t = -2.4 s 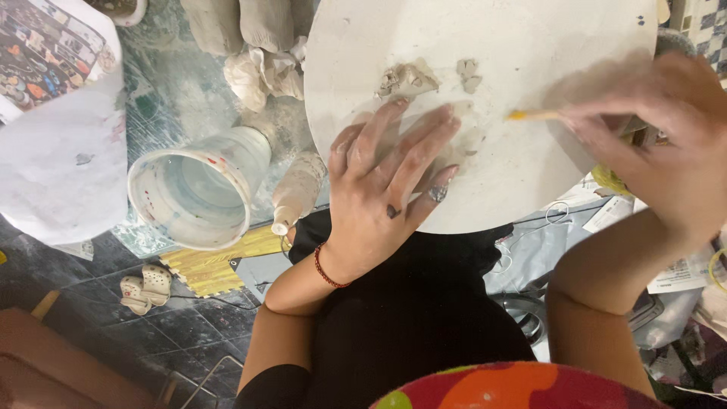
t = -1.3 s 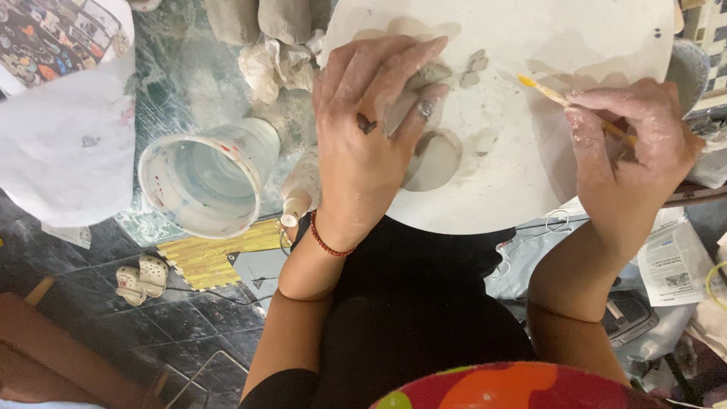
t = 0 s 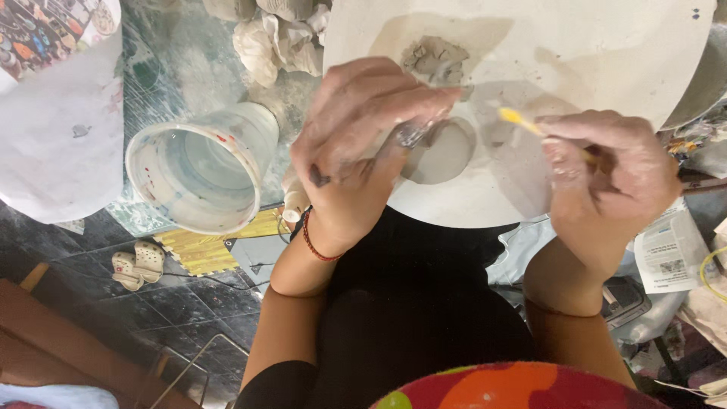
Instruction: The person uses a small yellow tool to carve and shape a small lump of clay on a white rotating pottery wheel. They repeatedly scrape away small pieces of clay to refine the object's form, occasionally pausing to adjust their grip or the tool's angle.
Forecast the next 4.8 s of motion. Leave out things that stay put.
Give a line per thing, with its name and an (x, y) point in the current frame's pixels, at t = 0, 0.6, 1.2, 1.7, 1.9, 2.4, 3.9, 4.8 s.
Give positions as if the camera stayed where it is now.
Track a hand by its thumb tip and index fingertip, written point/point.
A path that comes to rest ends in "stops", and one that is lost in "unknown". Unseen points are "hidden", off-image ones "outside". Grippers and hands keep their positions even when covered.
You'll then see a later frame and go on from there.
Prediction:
yellow sculpting tool: (551, 137) (549, 195) (519, 188) (562, 166) (559, 140) (515, 188) (486, 216) (483, 236)
left hand: (424, 125)/(443, 104) (421, 182)/(438, 131) (451, 191)/(414, 108) (453, 186)/(421, 82) (450, 183)/(425, 99) (453, 186)/(437, 103) (454, 186)/(444, 110) (454, 183)/(442, 121)
right hand: (540, 123)/(553, 106) (544, 197)/(556, 181) (511, 184)/(538, 175) (549, 162)/(564, 151) (548, 140)/(559, 135) (498, 176)/(522, 170) (473, 210)/(489, 204) (478, 232)/(488, 218)

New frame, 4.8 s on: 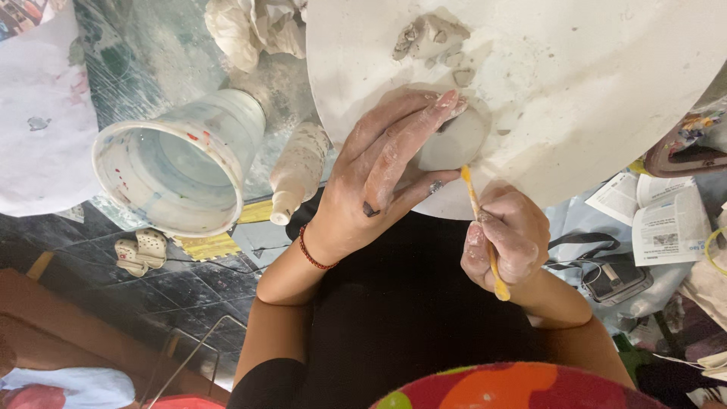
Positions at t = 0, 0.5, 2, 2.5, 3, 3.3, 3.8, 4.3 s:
yellow sculpting tool: (484, 233) (524, 216) (505, 201) (485, 190) (503, 210) (494, 210) (476, 198) (494, 220)
left hand: (454, 177)/(440, 111) (452, 175)/(449, 113) (455, 171)/(458, 115) (461, 170)/(462, 114) (462, 165)/(460, 111) (468, 168)/(455, 114) (449, 169)/(455, 110) (469, 178)/(458, 111)
right hand: (479, 228)/(491, 214) (522, 209)/(542, 199) (496, 197)/(519, 189) (471, 180)/(493, 175) (495, 206)/(506, 188) (483, 210)/(496, 190) (465, 176)/(479, 174) (484, 217)/(498, 204)

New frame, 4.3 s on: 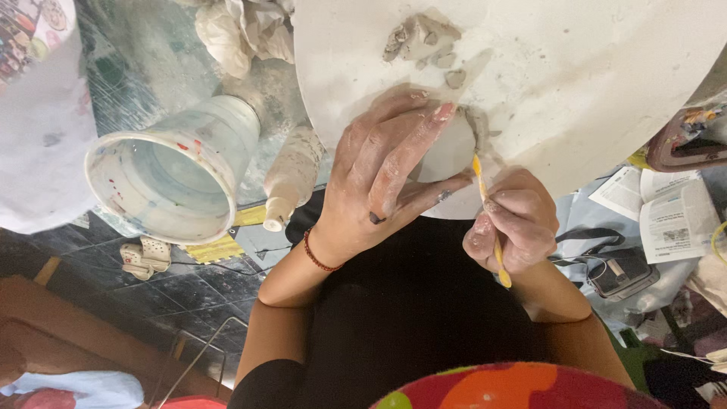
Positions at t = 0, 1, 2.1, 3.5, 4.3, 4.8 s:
yellow sculpting tool: (490, 219) (502, 196) (591, 75) (641, 114) (464, 226) (498, 226)
left hand: (463, 178)/(447, 113) (445, 185)/(452, 122) (436, 185)/(418, 126) (443, 206)/(402, 127) (447, 185)/(405, 138) (436, 239)/(437, 204)
right hand: (480, 217)/(494, 204) (482, 194)/(500, 182) (575, 72)/(598, 69) (655, 109)/(639, 81) (441, 218)/(468, 213) (487, 228)/(503, 212)

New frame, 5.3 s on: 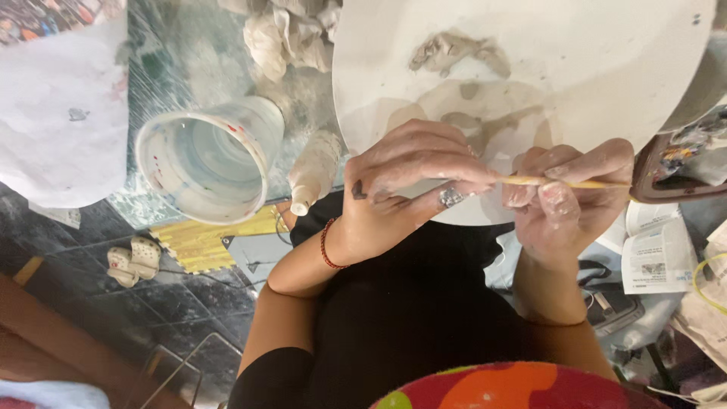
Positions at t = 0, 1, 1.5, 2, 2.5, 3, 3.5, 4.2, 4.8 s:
yellow sculpting tool: (557, 182) (521, 222) (473, 222) (472, 220) (477, 222) (500, 224) (531, 223) (505, 235) (477, 223)
left hand: (457, 189)/(476, 168) (461, 207)/(452, 149) (454, 187)/(444, 132) (450, 187)/(446, 133) (448, 186)/(447, 131) (451, 183)/(447, 132) (454, 182)/(449, 135) (460, 182)/(447, 129) (460, 183)/(451, 126)
right hand: (555, 184)/(568, 175) (503, 218)/(521, 205) (454, 211)/(473, 213) (457, 209)/(472, 210) (459, 219)/(478, 214) (481, 229)/(496, 215) (512, 226)/(537, 214) (486, 234)/(514, 229) (461, 214)/(474, 214)

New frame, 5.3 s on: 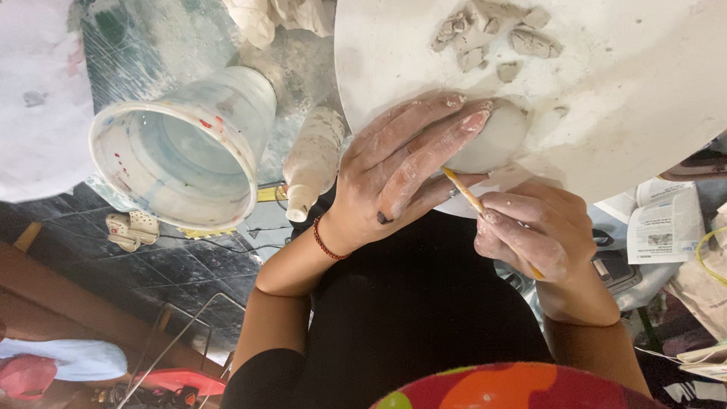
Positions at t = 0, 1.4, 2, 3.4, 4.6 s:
yellow sculpting tool: (491, 223) (498, 218) (517, 224) (526, 214) (537, 216)
left hand: (481, 178)/(470, 125) (470, 176)/(478, 127) (473, 176)/(480, 127) (478, 180)/(494, 128) (483, 188)/(499, 138)
right hand: (470, 209)/(486, 207) (471, 206)/(498, 204) (489, 229)/(524, 217) (494, 206)/(525, 198) (509, 210)/(541, 200)

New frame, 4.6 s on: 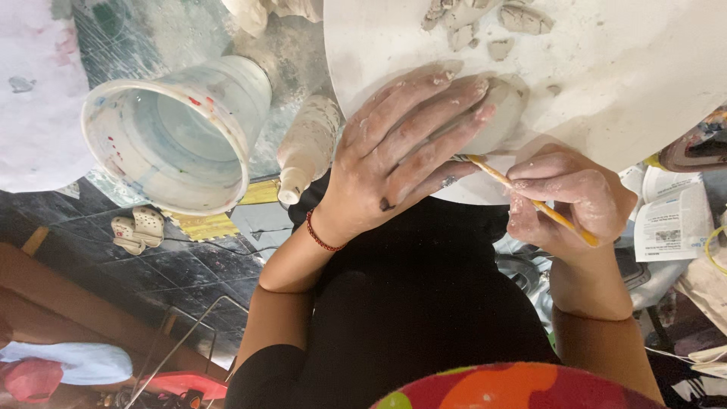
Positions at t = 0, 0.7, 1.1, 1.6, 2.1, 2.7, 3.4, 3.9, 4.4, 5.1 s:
yellow sculpting tool: (529, 199) (528, 193) (562, 183) (569, 174) (594, 177) (679, 26) outside outside outside (698, 1)
pile of gray clay scraps: (480, 17) (480, 17) (480, 17) (480, 17) (480, 17) (465, 30) (478, 27) (480, 32) (476, 24) (476, 69)
left hand: (474, 173)/(485, 119) (443, 167)/(444, 160) (434, 162)/(436, 164) (414, 157)/(405, 164) (444, 110)/(445, 87) (439, 88)/outside (440, 61)/outside (425, 76)/outside (418, 59)/outside (428, 76)/(484, 19)
right hand: (501, 194)/(533, 183) (510, 192)/(535, 182) (551, 175)/(575, 174) (566, 166)/(589, 164) (598, 175)/(613, 164) (557, 110)/(589, 71) (499, 56)/(553, 50) (491, 76)/(581, 36) (495, 30)/outside (492, 103)/(621, 141)

